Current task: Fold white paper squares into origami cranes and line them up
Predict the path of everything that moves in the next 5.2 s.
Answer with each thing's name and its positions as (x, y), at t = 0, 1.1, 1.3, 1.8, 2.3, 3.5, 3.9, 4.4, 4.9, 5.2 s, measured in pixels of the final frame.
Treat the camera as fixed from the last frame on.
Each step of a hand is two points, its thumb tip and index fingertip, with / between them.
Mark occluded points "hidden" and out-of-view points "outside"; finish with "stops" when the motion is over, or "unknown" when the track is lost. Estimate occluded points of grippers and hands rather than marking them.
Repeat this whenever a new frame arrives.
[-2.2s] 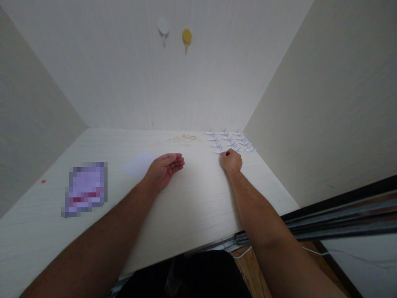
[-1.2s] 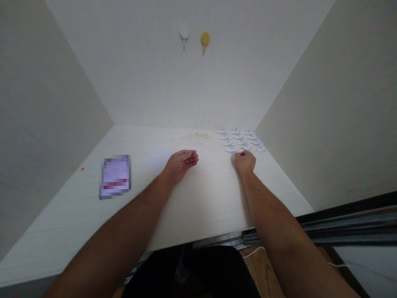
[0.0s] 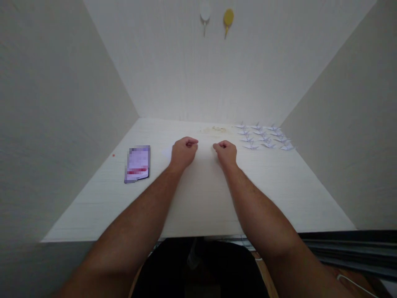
stack of white paper squares: (170, 152) (183, 148) (185, 143) (196, 147) (193, 145) (194, 147) (195, 148) (195, 150) (196, 155) (195, 162)
left hand: (198, 145)/(198, 144) (189, 158)/(177, 141) (190, 152)/(181, 141) (197, 146)/(191, 139) (188, 144)/(185, 139) (187, 141)/(184, 138) (190, 144)/(187, 142) (193, 143)/(189, 141) (196, 146)/(193, 143) (196, 153)/(193, 144)
right hand: (215, 145)/(216, 148) (214, 145)/(215, 149) (210, 147)/(211, 149) (208, 146)/(209, 148) (207, 148)/(210, 149) (207, 148)/(208, 144) (207, 147)/(210, 148) (208, 144)/(213, 152) (206, 146)/(211, 148) (210, 145)/(214, 152)

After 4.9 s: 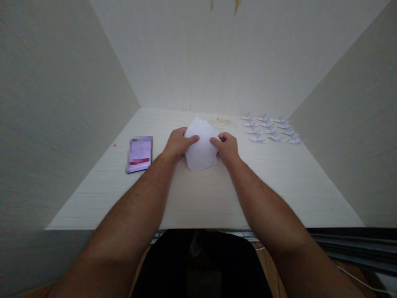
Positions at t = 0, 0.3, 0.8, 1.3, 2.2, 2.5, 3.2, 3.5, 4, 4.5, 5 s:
stack of white paper squares: (200, 147) (199, 154) (189, 141) (186, 140) (178, 137) stops
white paper square: (202, 142) (204, 136) (210, 132) (210, 133) (213, 133) (212, 143) (212, 142) (208, 139) (208, 136) (208, 144) (212, 147)
left hand: (200, 138)/(196, 134) (199, 144)/(196, 135) (187, 137)/(182, 135) (179, 143)/(174, 130) (202, 137)/(202, 127) (207, 139)/(203, 124) (210, 141)/(209, 138) (207, 138)/(206, 134) (207, 139)/(206, 132) (206, 130)/(210, 140) (213, 138)/(210, 143)
right hand: (210, 138)/(215, 140) (214, 137)/(218, 144) (221, 134)/(223, 142) (221, 135)/(223, 142) (222, 134)/(224, 141) (216, 141)/(222, 142) (218, 143)/(224, 145) (224, 139)/(224, 130) (219, 141)/(219, 138) (221, 141)/(224, 142) (219, 140)/(222, 142)

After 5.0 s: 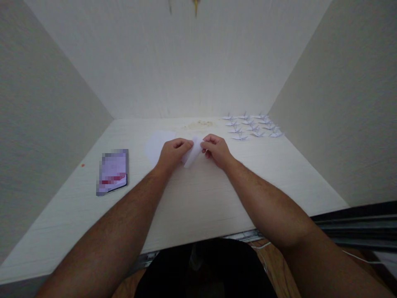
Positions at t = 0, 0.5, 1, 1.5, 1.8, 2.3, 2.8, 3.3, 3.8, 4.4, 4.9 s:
white paper square: (194, 151) (195, 153) (197, 154) (198, 154) (197, 154) (197, 154) (197, 153) (197, 146) (191, 137) (197, 142) (195, 156)
left hand: (193, 143)/(192, 148) (197, 149)/(194, 150) (198, 149)/(194, 150) (198, 151)/(193, 151) (197, 150)/(193, 149) (196, 150)/(193, 150) (194, 147)/(193, 149) (188, 144)/(183, 144) (182, 142)/(177, 140) (190, 143)/(189, 146) (195, 150)/(191, 148)
right hand: (200, 144)/(204, 145) (199, 143)/(204, 144) (200, 142)/(203, 144) (200, 143)/(201, 137) (199, 143)/(201, 143) (198, 145)/(202, 143) (201, 144)/(201, 141) (202, 144)/(204, 141) (205, 144)/(204, 134) (202, 138)/(204, 140) (196, 147)/(200, 145)

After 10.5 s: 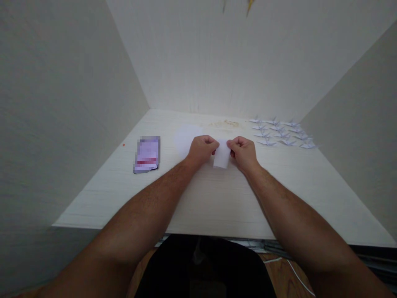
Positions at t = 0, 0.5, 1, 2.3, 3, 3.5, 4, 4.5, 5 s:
white paper square: (222, 153) (222, 152) (218, 147) (216, 144) (213, 144) (214, 141) (219, 141) (220, 146) (218, 151)
left hand: (218, 145)/(217, 148) (217, 141)/(215, 145) (214, 137)/(213, 142) (207, 134)/(208, 139) (207, 135)/(208, 139) (207, 134)/(207, 139) (212, 137)/(209, 140) (213, 135)/(214, 137) (223, 146)/(220, 144)
right hand: (226, 141)/(231, 147) (225, 143)/(230, 150) (220, 146)/(226, 154) (218, 148)/(225, 159) (217, 148)/(226, 160) (218, 146)/(224, 153) (227, 142)/(227, 149) (227, 145)/(228, 149) (223, 147)/(223, 153)

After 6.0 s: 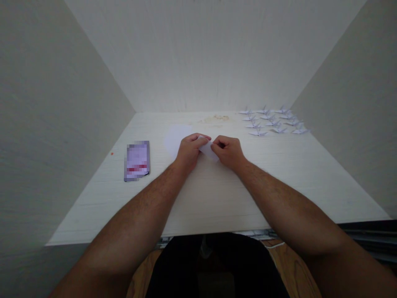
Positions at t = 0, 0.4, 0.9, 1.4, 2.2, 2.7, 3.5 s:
white paper square: (208, 149) (208, 150) (208, 149) (208, 148) (205, 141) (208, 148) (209, 146)
left hand: (209, 140)/(209, 140) (206, 137)/(209, 140) (209, 140)/(209, 141) (210, 141)/(211, 141) (201, 134)/(199, 134) (208, 142)/(207, 141) (203, 140)/(204, 140)
right hand: (213, 146)/(214, 150) (213, 146)/(213, 150) (214, 146)/(214, 151) (214, 145)/(215, 149) (220, 136)/(220, 139) (214, 143)/(216, 147) (216, 142)/(218, 146)

